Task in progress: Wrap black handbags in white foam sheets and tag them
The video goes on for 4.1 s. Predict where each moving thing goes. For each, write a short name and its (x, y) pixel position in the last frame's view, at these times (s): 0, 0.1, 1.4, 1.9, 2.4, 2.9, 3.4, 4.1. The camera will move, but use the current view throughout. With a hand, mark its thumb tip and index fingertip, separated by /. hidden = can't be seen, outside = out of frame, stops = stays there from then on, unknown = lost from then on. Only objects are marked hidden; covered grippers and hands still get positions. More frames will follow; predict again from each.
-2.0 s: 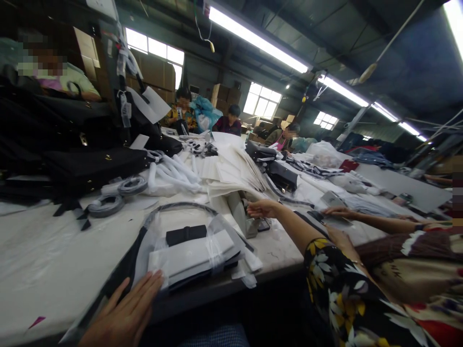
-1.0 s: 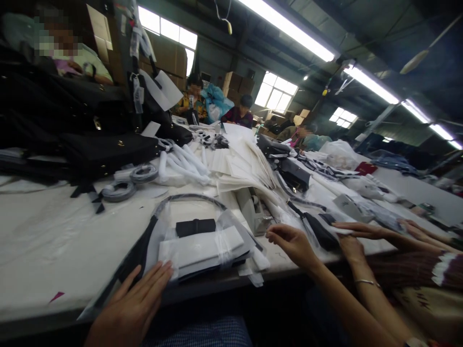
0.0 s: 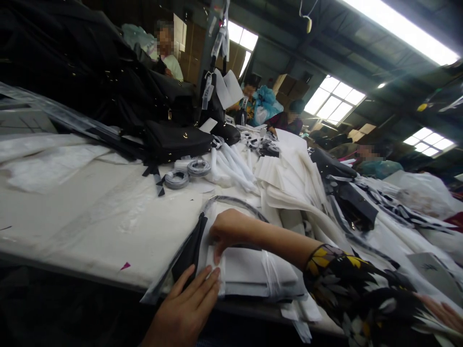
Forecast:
black handbag wrapped in foam: (239, 267) (239, 267) (238, 263) (229, 263) (256, 295) (265, 254) (271, 333) outside
coiled strap in plastic wrap: (199, 168) (199, 168) (199, 168) (199, 168) (199, 168) (198, 171) (253, 208) (297, 245)
left hand: (205, 296)/(223, 284) (205, 296)/(223, 284) (199, 300)/(222, 286) (156, 241)/(166, 215) (251, 222)/(247, 246) (273, 225)/(269, 255) (280, 197)/(264, 230) (339, 253)/(289, 229)
right hand: (212, 261)/(220, 242) (212, 259)/(221, 239) (224, 226)/(228, 230) (234, 245)/(237, 225) (213, 182)/(210, 181) (199, 162)/(203, 159) (256, 197)/(248, 204) (281, 265)/(298, 220)

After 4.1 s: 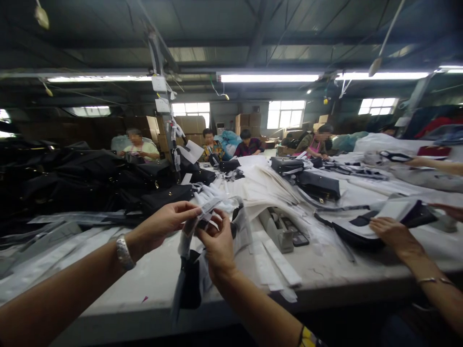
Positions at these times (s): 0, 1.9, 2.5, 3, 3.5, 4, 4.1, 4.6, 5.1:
black handbag wrapped in foam: (199, 270) (208, 239) (186, 253) (194, 260) (197, 256) (195, 256) (197, 256) (199, 255) (191, 257)
coiled strap in plastic wrap: (213, 220) (196, 211) (194, 213) (204, 214) (202, 212) stops
small white wrapping strip: hidden hidden (233, 229) (208, 244) (212, 224) (204, 223) (203, 221) (201, 219) (196, 216)
left hand: (204, 211)/(202, 213) (193, 210)/(188, 216) (193, 212)/(192, 218) (203, 213)/(202, 224) (202, 214)/(201, 220) (197, 214)/(198, 218) (199, 215)/(200, 217) (199, 214)/(199, 215) (198, 214)/(197, 211)
right hand: (195, 226)/(214, 209) (237, 237)/(239, 233) (242, 242)/(238, 244) (224, 252)/(221, 259) (217, 226)/(212, 227) (208, 222)/(206, 230) (207, 218)/(203, 225) (203, 213)/(201, 224) (200, 210)/(195, 217)

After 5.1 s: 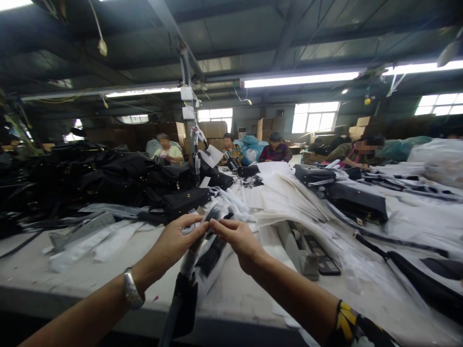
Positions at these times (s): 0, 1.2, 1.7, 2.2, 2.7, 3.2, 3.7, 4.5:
black handbag wrapped in foam: (197, 275) (196, 278) (195, 281) (203, 278) (203, 270) (206, 267) (202, 265) (194, 266)
coiled strap in plastic wrap: (213, 218) (213, 219) (211, 224) (212, 222) (211, 222) (207, 222) (205, 225) (206, 228)
piece of clear tape: hidden hidden hidden hidden hidden hidden (312, 259) (218, 238)
left hand: (210, 224)/(210, 220) (210, 226)/(207, 219) (205, 226)/(206, 221) (203, 238)/(202, 215) (210, 228)/(203, 222) (208, 229)/(200, 221) (206, 231)/(199, 223) (208, 231)/(206, 223)
right hand: (212, 221)/(207, 227) (211, 224)/(207, 220) (207, 223)/(209, 224) (210, 224)/(204, 232) (231, 232)/(226, 227) (302, 241)/(303, 250) (317, 253)/(316, 258) (225, 240)/(225, 244)

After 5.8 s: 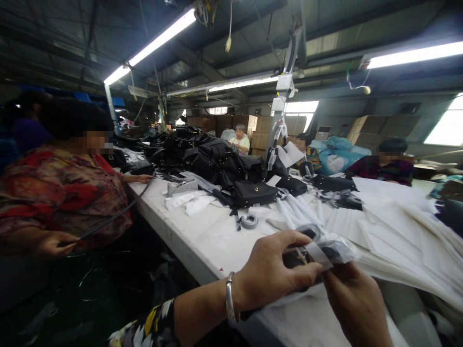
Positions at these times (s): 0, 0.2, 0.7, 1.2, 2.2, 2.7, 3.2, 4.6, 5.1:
black handbag wrapped in foam: (304, 284) (304, 286) (295, 275) (266, 290) (285, 317) (280, 315) (273, 292) stops
coiled strap in plastic wrap: (313, 247) (312, 248) (314, 245) (293, 231) (260, 266) (247, 252) stops
small white wrapping strip: (318, 255) (316, 254) (308, 250) (294, 232) (264, 253) (241, 247) hidden hidden hidden
stack of white foam sheets: (398, 241) (398, 241) (398, 241) (398, 241) (398, 241) (398, 241) (398, 241) (433, 249) (437, 247)
left hand: (328, 274)/(317, 247) (325, 270)/(316, 246) (317, 266)/(317, 228) (281, 316)/(265, 262) (284, 290)/(275, 277) unknown

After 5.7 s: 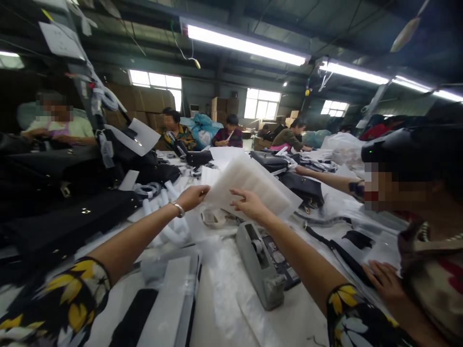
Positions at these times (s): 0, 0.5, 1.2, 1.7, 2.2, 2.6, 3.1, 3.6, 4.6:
hang tags on string: (208, 198) (124, 229) (31, 312) outside hidden hidden hidden hidden hidden
stack of white foam sheets: (251, 188) (243, 212) stops
left hand: (211, 197)/(210, 193) (125, 226)/(134, 219) outside/(25, 285) outside unknown
right hand: (232, 202)/(228, 191) (160, 246)/(158, 236) outside/(57, 308) outside/(74, 334) outside unknown

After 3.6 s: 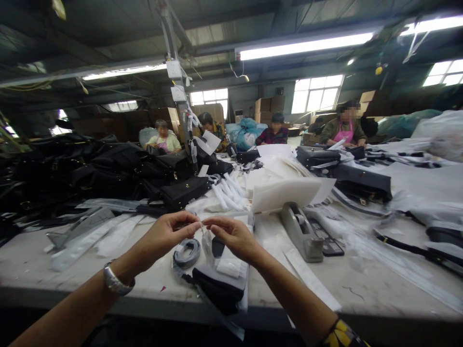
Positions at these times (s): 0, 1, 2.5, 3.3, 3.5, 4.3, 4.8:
hang tags on string: (208, 248) (213, 247) (222, 253) (228, 244) (228, 244) (234, 249) (233, 236)
left hand: (203, 226)/(202, 228) (200, 218)/(199, 227) (212, 222)/(213, 232) (220, 211)/(221, 220) (224, 213)/(225, 222) (230, 221)/(229, 230) (236, 210)/(236, 217)
right hand: (210, 229)/(203, 225) (218, 235)/(213, 231) (238, 235)/(237, 218) (242, 246)/(247, 221) (233, 248)/(233, 226) (249, 244)/(243, 232) (233, 255)/(239, 222)

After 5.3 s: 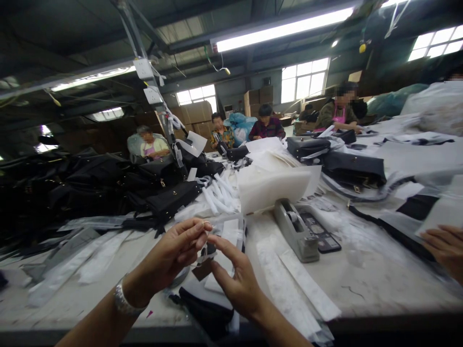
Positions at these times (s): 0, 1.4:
left hand: (206, 225)/(210, 232) (201, 246)/(203, 255)
right hand: (213, 263)/(207, 239) (240, 248)/(221, 245)

